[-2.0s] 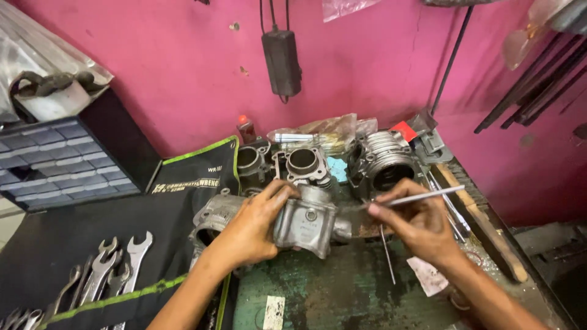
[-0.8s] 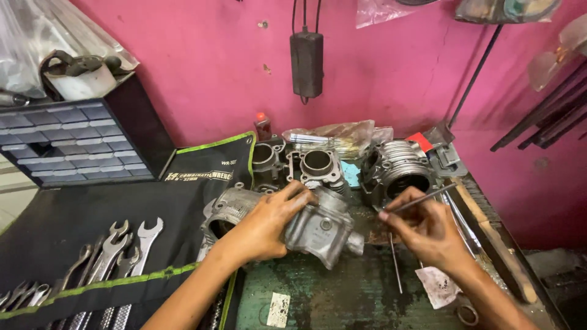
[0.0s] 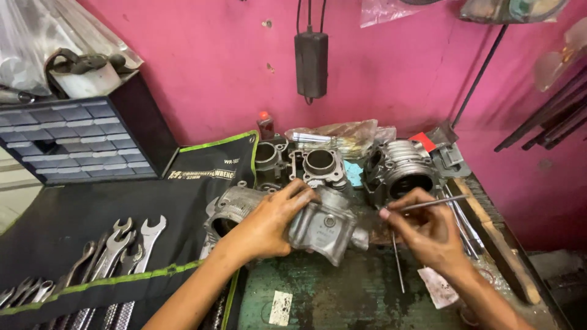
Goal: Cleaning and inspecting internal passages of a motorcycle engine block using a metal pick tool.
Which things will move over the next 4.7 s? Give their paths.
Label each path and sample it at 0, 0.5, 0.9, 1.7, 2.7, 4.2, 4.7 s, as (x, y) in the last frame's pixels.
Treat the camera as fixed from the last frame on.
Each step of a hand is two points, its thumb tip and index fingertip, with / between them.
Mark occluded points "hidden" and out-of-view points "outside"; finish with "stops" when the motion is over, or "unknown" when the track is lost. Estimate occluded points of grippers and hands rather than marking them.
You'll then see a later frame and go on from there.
silver engine cylinder block with pipe stub: (323, 225) (327, 225) (330, 219) (348, 229) (345, 228) (330, 215) (330, 214)
long metal pick tool: (424, 204) (428, 215) (406, 231) (432, 206) (420, 201) (437, 201) (440, 200)
left hand: (290, 244)/(316, 200) (308, 243)/(327, 198) (308, 239)/(326, 188) (329, 266)/(336, 197) (316, 259)/(334, 199) (331, 253)/(324, 186) (328, 255)/(321, 190)
right hand: (383, 216)/(390, 214) (379, 221)/(388, 214) (369, 230)/(371, 219) (387, 209)/(394, 205) (384, 212)/(385, 203) (394, 203)/(400, 200) (394, 204)/(401, 199)

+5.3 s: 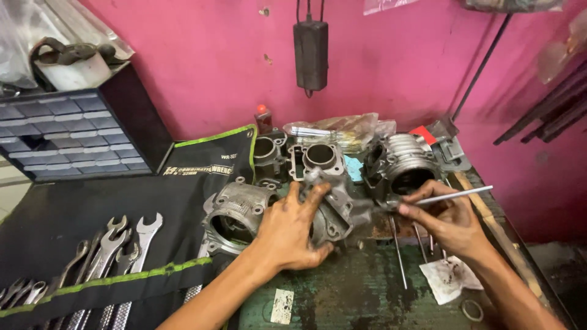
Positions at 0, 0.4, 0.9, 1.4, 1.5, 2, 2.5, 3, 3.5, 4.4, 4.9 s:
silver engine cylinder block with pipe stub: (332, 213) (339, 237) (341, 221) stops
long metal pick tool: (444, 197) (440, 203) (425, 210) (430, 213) (436, 209) (433, 211) (438, 212) (432, 214) (434, 215) (425, 214) (428, 220)
left hand: (331, 247)/(328, 183) (335, 237)/(342, 201) (325, 224)/(346, 184) (334, 267)/(349, 189) stops
right hand: (400, 210)/(407, 206) (398, 220)/(398, 212) (382, 219)/(384, 214) (382, 228)/(381, 222) (387, 222)/(388, 216) (385, 220)/(385, 214) (388, 224)/(389, 217) (385, 228)/(386, 220) (385, 225)/(384, 218) (379, 232)/(378, 223) (380, 239)/(379, 229)

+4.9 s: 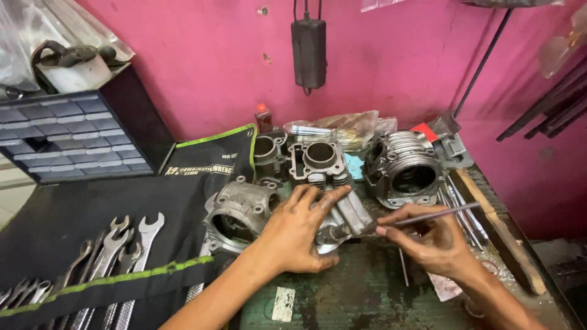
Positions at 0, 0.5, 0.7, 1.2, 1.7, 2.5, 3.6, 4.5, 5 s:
long metal pick tool: (427, 215) (433, 211) (438, 208) (435, 205) (433, 207) (436, 203) (439, 205) (433, 198) (431, 202)
left hand: (335, 262)/(346, 186) (334, 263)/(346, 185) (335, 263)/(347, 185) (333, 261)/(343, 187) (332, 261)/(343, 187) (333, 260)/(343, 186) (332, 260)/(343, 186) (335, 262)/(333, 187) (334, 263)/(333, 190)
right hand: (379, 234)/(378, 225) (386, 229)/(386, 221) (386, 222)/(388, 217) (384, 223)/(385, 212) (384, 219)/(383, 213) (393, 213)/(391, 205) (388, 219)/(388, 211) (390, 207)/(390, 201) (386, 213)/(384, 204)

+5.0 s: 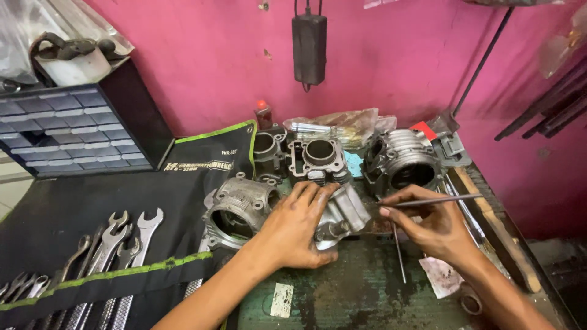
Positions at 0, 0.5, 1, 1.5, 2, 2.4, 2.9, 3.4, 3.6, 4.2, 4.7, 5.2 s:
long metal pick tool: (429, 201) (409, 198) (411, 198) (413, 205) (416, 207) (422, 215) (416, 221) (443, 208) (426, 208) (424, 203) (422, 206) (421, 209)
left hand: (332, 261)/(332, 188) (334, 261)/(333, 189) (331, 258)/(333, 191) (332, 258)/(333, 189) (333, 256)/(335, 183) (333, 260)/(333, 184) (295, 265)/(322, 173) (341, 260)/(326, 187) (342, 267)/(331, 193) (343, 259)/(327, 189) stops
right hand: (384, 212)/(382, 203) (363, 206)/(360, 205) (367, 209)/(367, 207) (384, 223)/(380, 219) (363, 227)/(363, 224) (367, 225)/(365, 219) (364, 232)/(362, 224) (385, 216)/(387, 210) (372, 226)/(374, 221) (378, 221)/(380, 213) (375, 224)/(376, 217) (368, 223)/(372, 220)

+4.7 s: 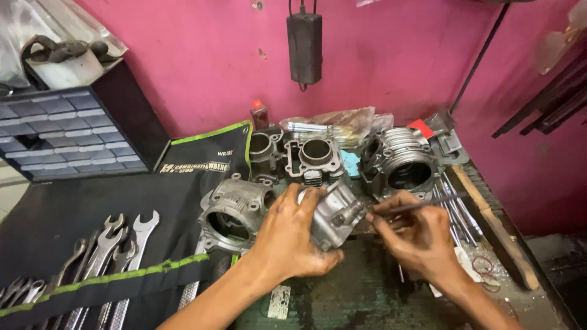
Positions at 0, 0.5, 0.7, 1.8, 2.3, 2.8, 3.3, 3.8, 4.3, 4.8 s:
long metal pick tool: (418, 205) (417, 208) (421, 203) (421, 213) (418, 216) (416, 221) (414, 223) (401, 222) (430, 209) (426, 207)
right hand: (371, 223)/(372, 216) (364, 222)/(368, 220) (368, 220)/(375, 217) (363, 227)/(369, 224) (359, 232)/(364, 226) (360, 231)/(366, 228) (360, 228)/(366, 226) (361, 230)/(363, 224) (371, 214)/(377, 211) (371, 212)/(378, 211)

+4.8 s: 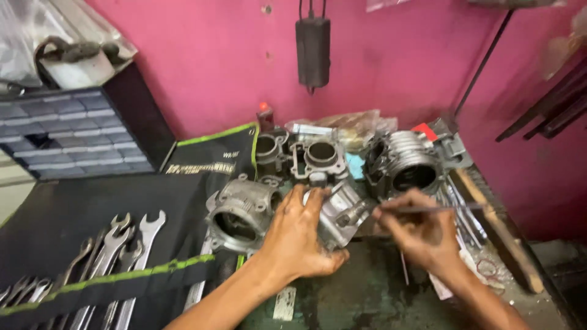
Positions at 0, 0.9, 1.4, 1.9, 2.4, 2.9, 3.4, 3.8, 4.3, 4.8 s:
long metal pick tool: (431, 209) (431, 211) (423, 208) (419, 206) (438, 204) (427, 211) (438, 198) (446, 214) (441, 211) (447, 215)
left hand: (344, 257)/(326, 188) (323, 249)/(324, 194) (323, 254)/(326, 195) (323, 252)/(329, 197) (328, 256)/(324, 193) (342, 255)/(334, 197) (336, 236)/(326, 182) (349, 237)/(342, 176) (345, 228)/(345, 179) (339, 227)/(345, 183)
right hand: (377, 214)/(384, 212) (383, 228)/(397, 221) (378, 218)/(392, 212) (375, 212)/(392, 213) (386, 213)/(402, 209) (375, 213)/(394, 221) (402, 199)/(396, 196) (406, 215)/(392, 206) (400, 220)/(401, 212) (403, 212)/(408, 208)

